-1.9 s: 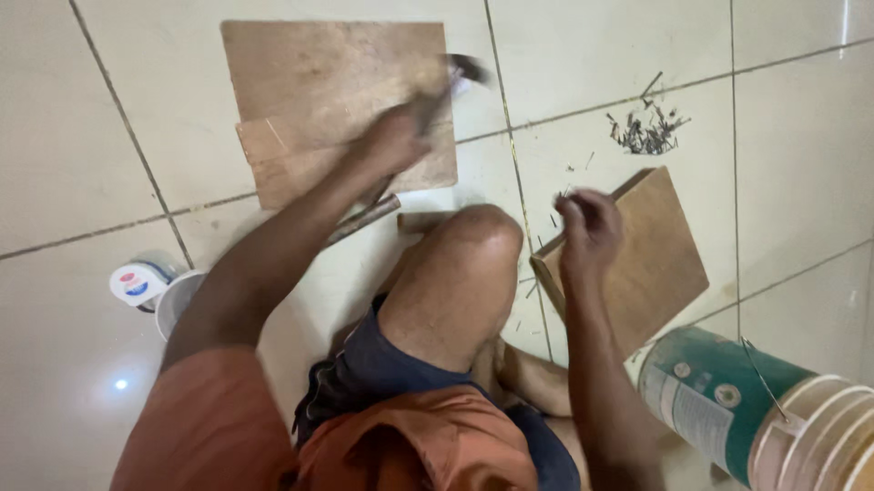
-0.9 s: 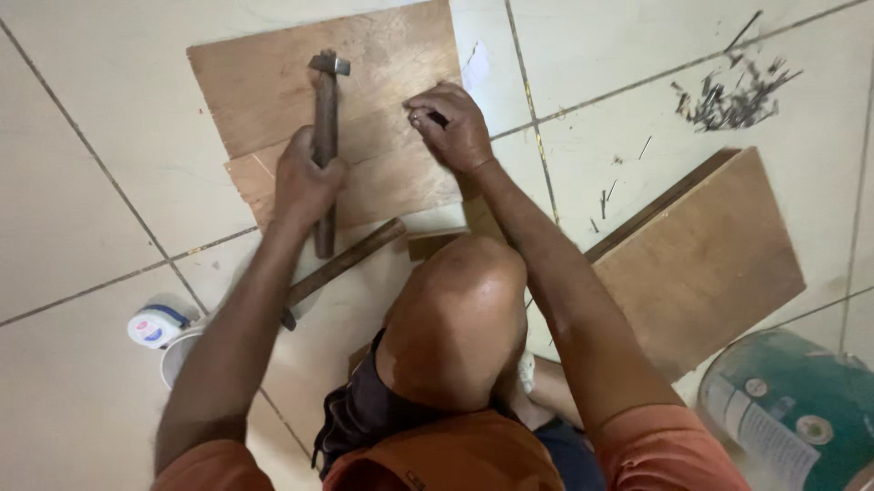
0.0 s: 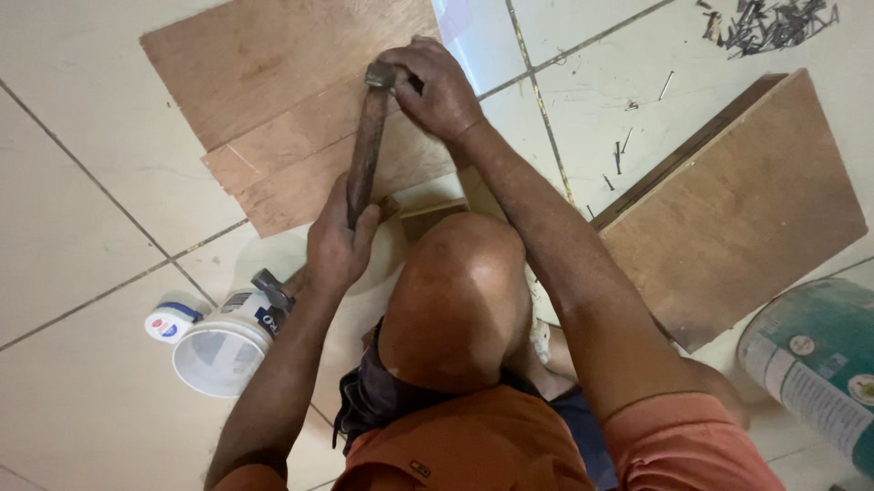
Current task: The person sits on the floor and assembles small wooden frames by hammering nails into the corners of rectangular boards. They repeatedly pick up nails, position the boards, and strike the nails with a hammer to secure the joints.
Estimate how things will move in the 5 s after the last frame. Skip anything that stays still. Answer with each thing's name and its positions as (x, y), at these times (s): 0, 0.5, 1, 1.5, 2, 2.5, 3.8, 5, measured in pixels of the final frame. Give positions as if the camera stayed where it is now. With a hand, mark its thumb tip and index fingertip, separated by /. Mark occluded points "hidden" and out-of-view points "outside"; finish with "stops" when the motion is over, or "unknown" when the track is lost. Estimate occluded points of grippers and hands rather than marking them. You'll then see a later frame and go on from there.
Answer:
claw hammer with dark wooden handle: (366, 153) (348, 152) (345, 166) (339, 189) (355, 162) (363, 150) (342, 333) (342, 333)
white plastic nail tub: (227, 348) (227, 348) (227, 348) (227, 348) (227, 348) (227, 348) (227, 348) (193, 367)
left hand: (373, 207)/(351, 167) (362, 206)/(340, 169) (355, 213)/(330, 178) (360, 231)/(343, 189) (360, 230)/(335, 191) (361, 217)/(343, 180) (258, 339)/(262, 338) (202, 360)/(210, 360)
right hand: (395, 80)/(385, 56) (395, 80)/(383, 59) (415, 106)/(399, 36) (410, 107)/(397, 40) (412, 108)/(394, 44) (414, 108)/(395, 44) (499, 105)/(490, 66) (279, 287)/(262, 264)

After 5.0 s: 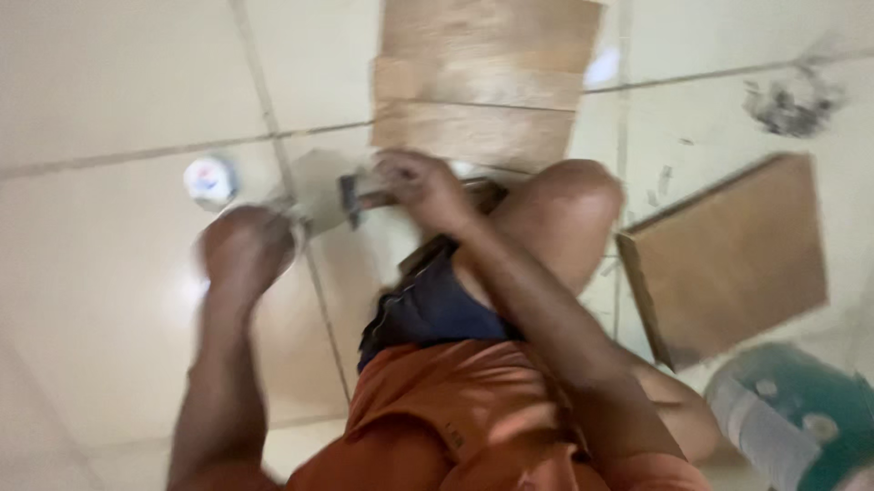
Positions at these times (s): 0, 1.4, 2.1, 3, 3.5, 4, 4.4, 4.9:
cross-peen hammer with wooden handle: (389, 198) (401, 200) (321, 183) (377, 130) (369, 141) (372, 157) (318, 132) (343, 160)
white plastic nail tub: (273, 232) (249, 246) stops
small metal nail: hidden (420, 74) (404, 75) (404, 80) (403, 80) hidden hidden hidden
left hand: (291, 226)/(291, 231) (402, 210)/(387, 196) (344, 198)/(327, 180) (381, 172)/(368, 148) (373, 176)/(364, 157) (371, 185)/(367, 161) (347, 190)/(345, 169) (352, 182)/(351, 152)
right hand: (386, 184)/(380, 159) (428, 78)/(418, 65) (404, 77)/(400, 56) (408, 83)/(403, 52) (418, 94)/(435, 38) (418, 104)/(437, 54) stops

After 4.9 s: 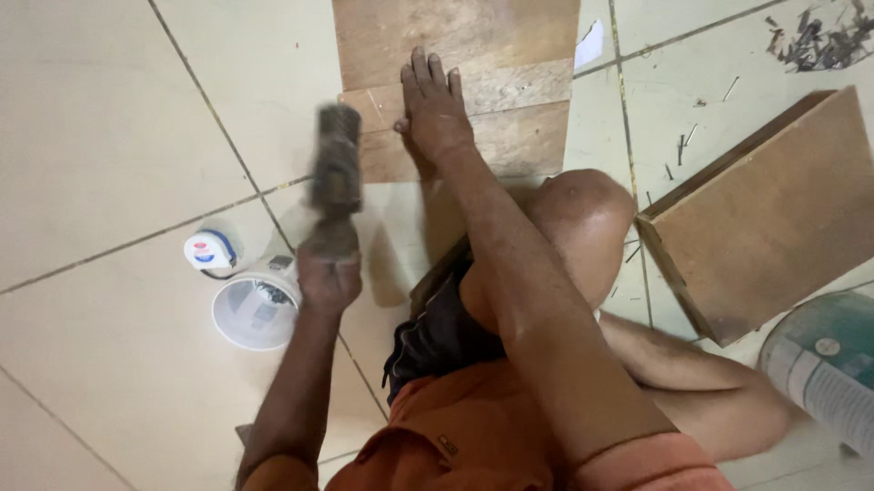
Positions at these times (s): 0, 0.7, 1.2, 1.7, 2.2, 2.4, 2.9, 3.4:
cross-peen hammer with wooden handle: (332, 211) (322, 169) (380, 168) (460, 111) (506, 93) (492, 107) (507, 95) (492, 95)
left hand: (345, 234)/(339, 199) (342, 203)/(358, 203) (380, 211)/(372, 193) (443, 157)/(436, 118) (476, 132)/(463, 104) (480, 128)/(466, 102) (477, 127)/(472, 101) (457, 123)/(449, 101)
right hand: (397, 122)/(407, 62) (426, 117)/(406, 59) (425, 119)/(406, 59) (394, 139)/(412, 87) (378, 135)/(386, 89) (384, 125)/(392, 80) (387, 100)/(403, 55) (391, 139)/(396, 94)

